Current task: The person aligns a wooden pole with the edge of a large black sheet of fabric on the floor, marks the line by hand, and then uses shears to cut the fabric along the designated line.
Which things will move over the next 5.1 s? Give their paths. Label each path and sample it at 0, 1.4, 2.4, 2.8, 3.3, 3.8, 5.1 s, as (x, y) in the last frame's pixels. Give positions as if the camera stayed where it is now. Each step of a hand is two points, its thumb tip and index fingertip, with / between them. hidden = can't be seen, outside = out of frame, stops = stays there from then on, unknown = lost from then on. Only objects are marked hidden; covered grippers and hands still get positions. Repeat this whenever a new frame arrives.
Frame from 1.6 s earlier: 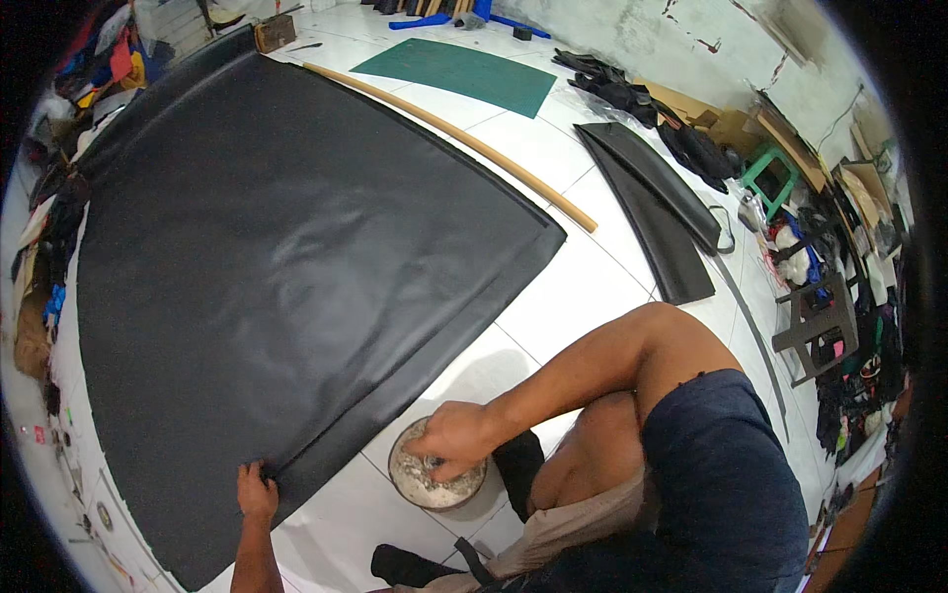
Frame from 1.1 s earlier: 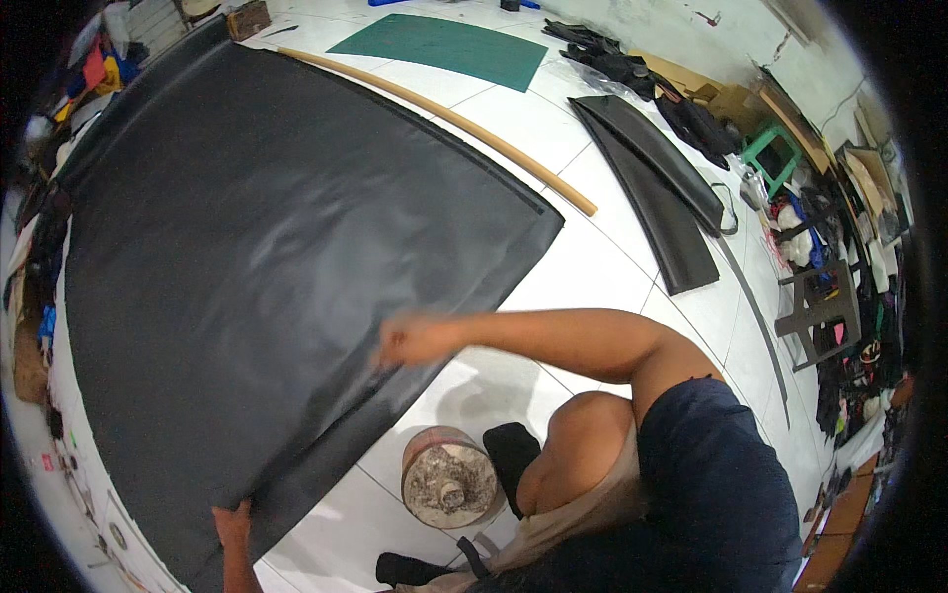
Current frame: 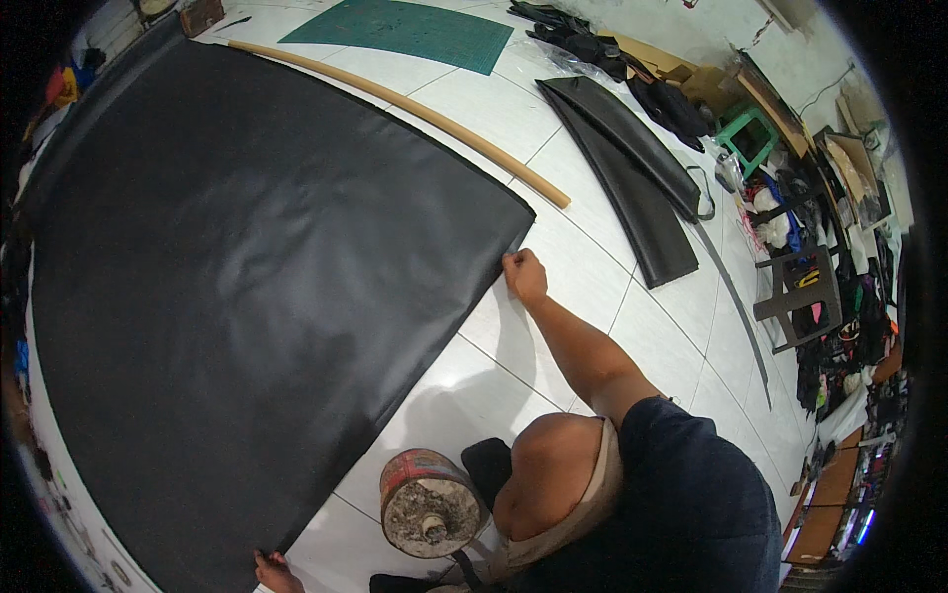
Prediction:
round cement-filled tin can: (430, 504) (430, 504) (430, 504) (430, 504) (430, 504) (430, 504) (397, 497)
large black fabric sheet: (252, 282) (252, 281) (233, 396) (203, 429) (177, 438) (175, 438) (177, 275)
left hand: (252, 552)/(255, 547) (259, 567)/(261, 561) (273, 554)/(280, 561) (266, 570)/(273, 570) (262, 560)/(272, 565) (264, 562)/(265, 572) (289, 546)/(269, 538)
right hand: (503, 255)/(514, 260) (499, 212)/(510, 198) (427, 378)/(412, 367) (429, 372)/(412, 364) (436, 358)/(417, 352) (435, 362)/(421, 355) (395, 512)/(401, 492)

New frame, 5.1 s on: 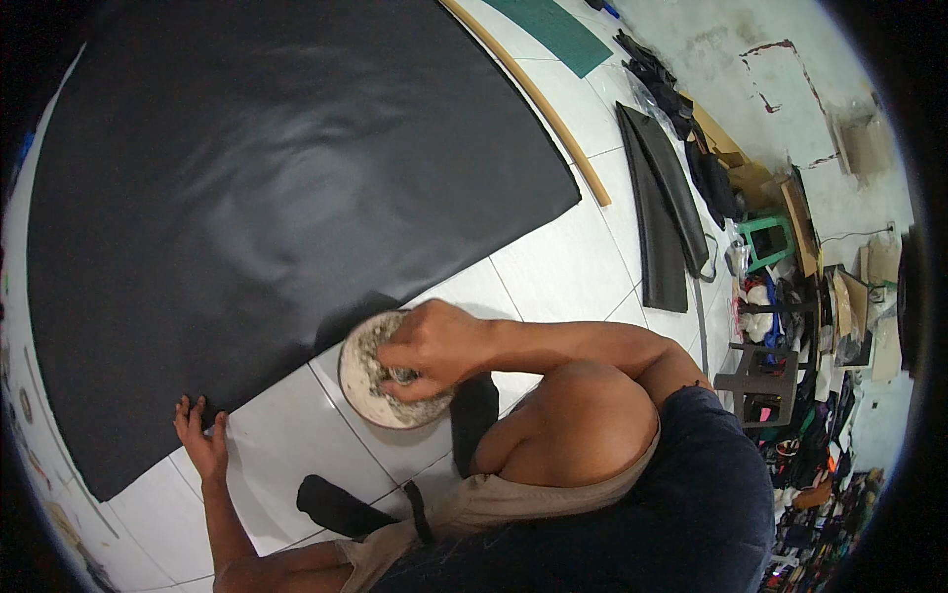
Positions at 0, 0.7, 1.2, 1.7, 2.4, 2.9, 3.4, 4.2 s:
round cement-filled tin can: (394, 371) (326, 308) (327, 281) stops
left hand: (218, 417)/(199, 401) (233, 466)/(212, 450) (285, 359)/(278, 352) (172, 536)/(145, 498) (431, 86)/(400, 125) outside outside outside
right hand: (393, 382)/(410, 360) (327, 349)/(351, 326) (337, 402)/(337, 352) (746, 434)/(718, 425) (719, 92)/(718, 105) (693, 61)/(690, 71) outside outside

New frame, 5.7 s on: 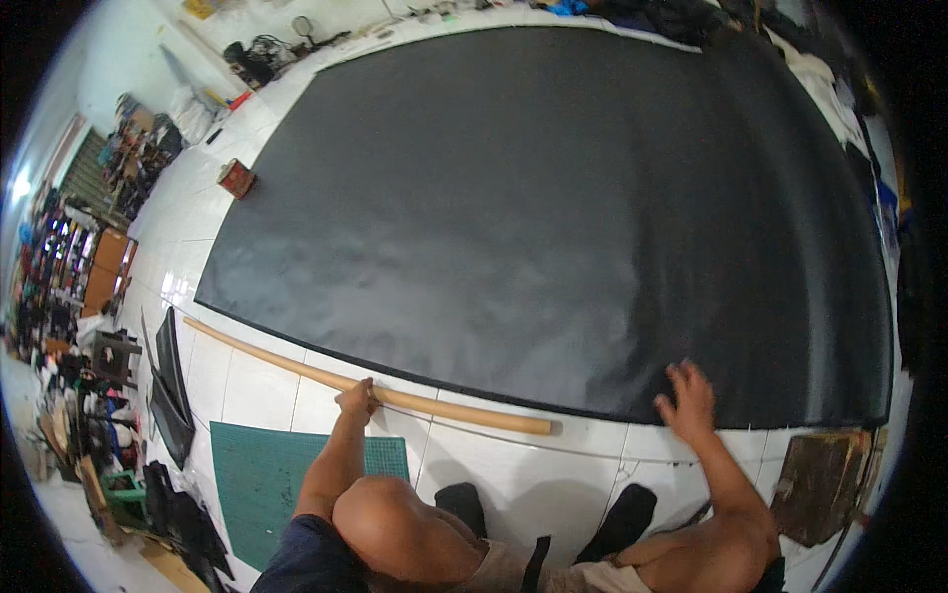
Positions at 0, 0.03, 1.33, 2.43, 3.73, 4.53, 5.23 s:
long tan pole: (355, 388) (352, 389) (516, 254) (469, 198) (362, 422) stops
left hand: (369, 379)/(356, 388) (373, 380)/(363, 388) (415, 364)/(380, 347) (394, 376)/(371, 360) (435, 391)/(428, 357) (379, 365)/(354, 371) (391, 352)/(390, 361)
right hand: (661, 402)/(675, 368) (649, 411)/(661, 376) (634, 325)/(635, 297) (594, 308)/(593, 274) (717, 381)/(744, 362) (613, 417)/(623, 380) (615, 423)/(618, 391)

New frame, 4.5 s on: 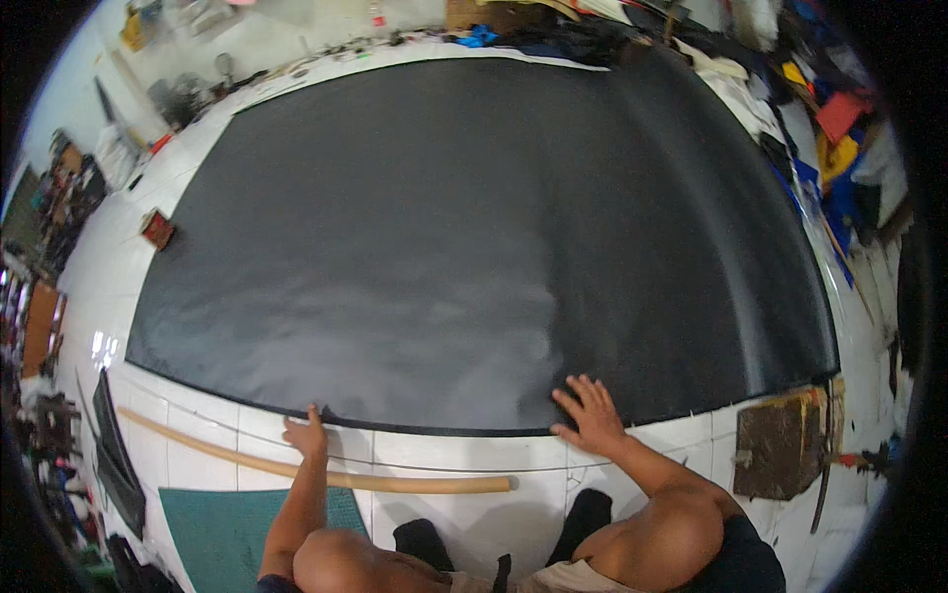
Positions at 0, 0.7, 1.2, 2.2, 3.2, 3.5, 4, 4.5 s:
large black fabric sheet: (467, 237) (467, 237) (467, 237) (467, 237) (467, 237) (535, 278) (538, 290) (542, 288)
black-handled shears: (676, 487) (676, 487) (676, 487) (676, 487) (676, 487) (632, 489) (593, 471) (580, 467)
left hand: (321, 404)/(296, 413) (332, 390)/(331, 399) (334, 389)/(340, 388) (317, 403)/(302, 404) (556, 435)/(563, 420) (556, 432)/(557, 422) (557, 427)/(558, 420) (562, 430)/(564, 418)
right hand: (564, 426)/(567, 390) (567, 431)/(563, 401) (569, 428)/(567, 400) (593, 404)/(592, 382) (643, 529)/(657, 528) (637, 523)/(646, 523) (582, 499)/(578, 508) (566, 485)/(563, 498)

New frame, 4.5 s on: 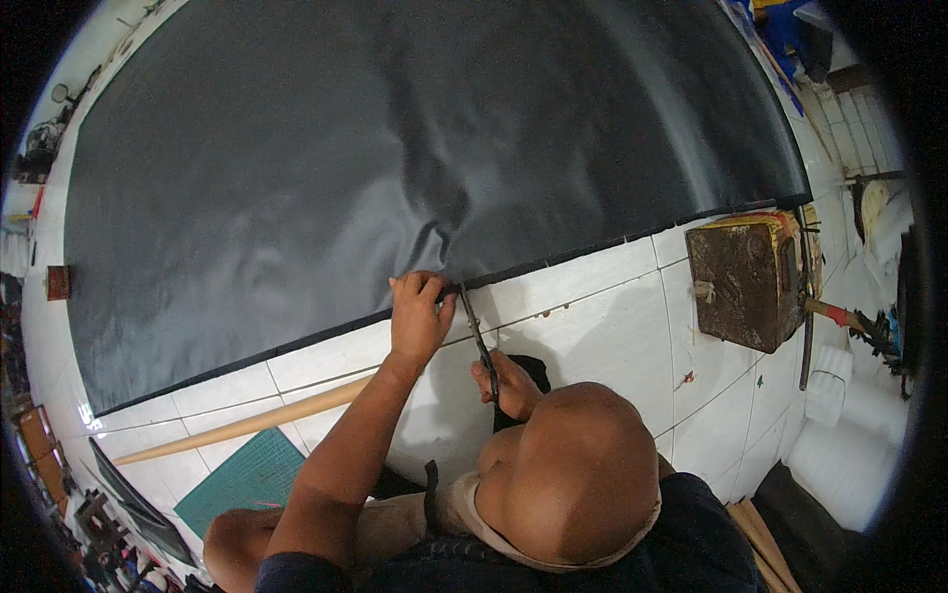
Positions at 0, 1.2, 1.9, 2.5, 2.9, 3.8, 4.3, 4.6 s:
large black fabric sheet: (378, 141) (386, 134) (379, 117) stops
black-handled shears: (480, 341) (459, 287) (441, 227) (424, 157) (412, 126) (393, 65) (404, 69) (386, 52)
left hand: (449, 299)/(445, 284) (447, 301)/(448, 289) (444, 324)/(442, 292) (448, 330)/(444, 294) (450, 338)/(447, 301) (451, 343)/(446, 308) (389, 167)/(371, 150) (376, 97)/(342, 83)
right hand: (475, 364)/(482, 377) (454, 321)/(470, 337) (430, 252)/(446, 277) (413, 175)/(431, 206) (400, 132)/(415, 164) (377, 66)/(392, 89) (389, 58)/(400, 89) (370, 48)/(387, 73)

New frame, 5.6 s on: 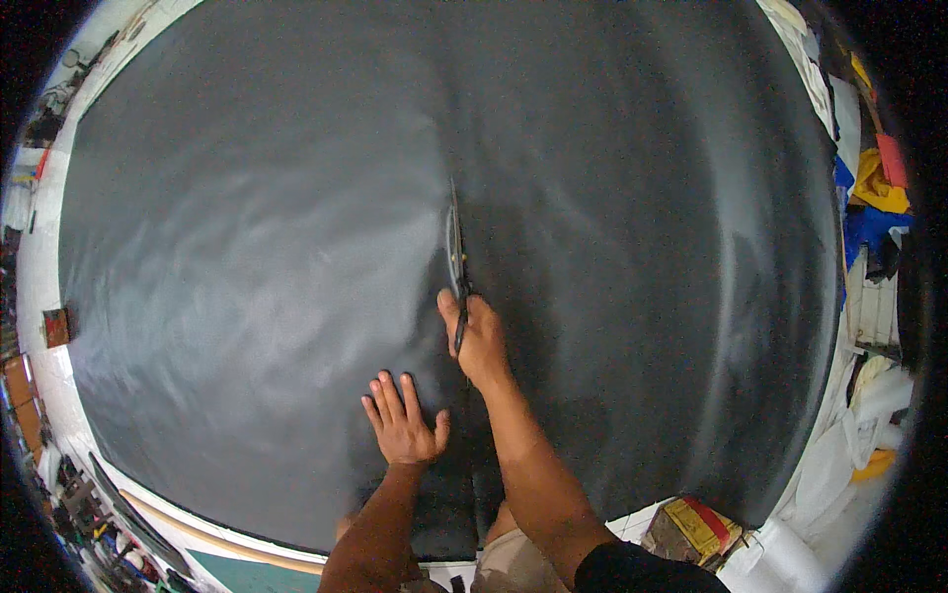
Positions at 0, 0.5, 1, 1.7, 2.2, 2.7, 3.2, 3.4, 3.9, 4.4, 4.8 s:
black-handled shears: (458, 267) (456, 188) (447, 98) (450, 64) (447, 71) (439, 12) outside outside outside (611, 339) (588, 297)
left hand: (441, 412)/(402, 378) (442, 416)/(401, 384) (444, 420)/(404, 387) (408, 293)/(371, 273) (410, 97)/(373, 71) (407, 109)/(372, 83) (412, 126)/(375, 99) (414, 135)/(375, 107) (418, 134)/(379, 108) (448, 113)/(401, 84) (338, 65)/(325, 69)
right hand: (443, 294)/(455, 322) (438, 209)/(452, 247) (431, 106)/(445, 143) (433, 77)/(445, 113) (437, 85)/(447, 120) (425, 19)/(434, 50) outside outside outside (579, 356)/(621, 345) (567, 334)/(611, 313)

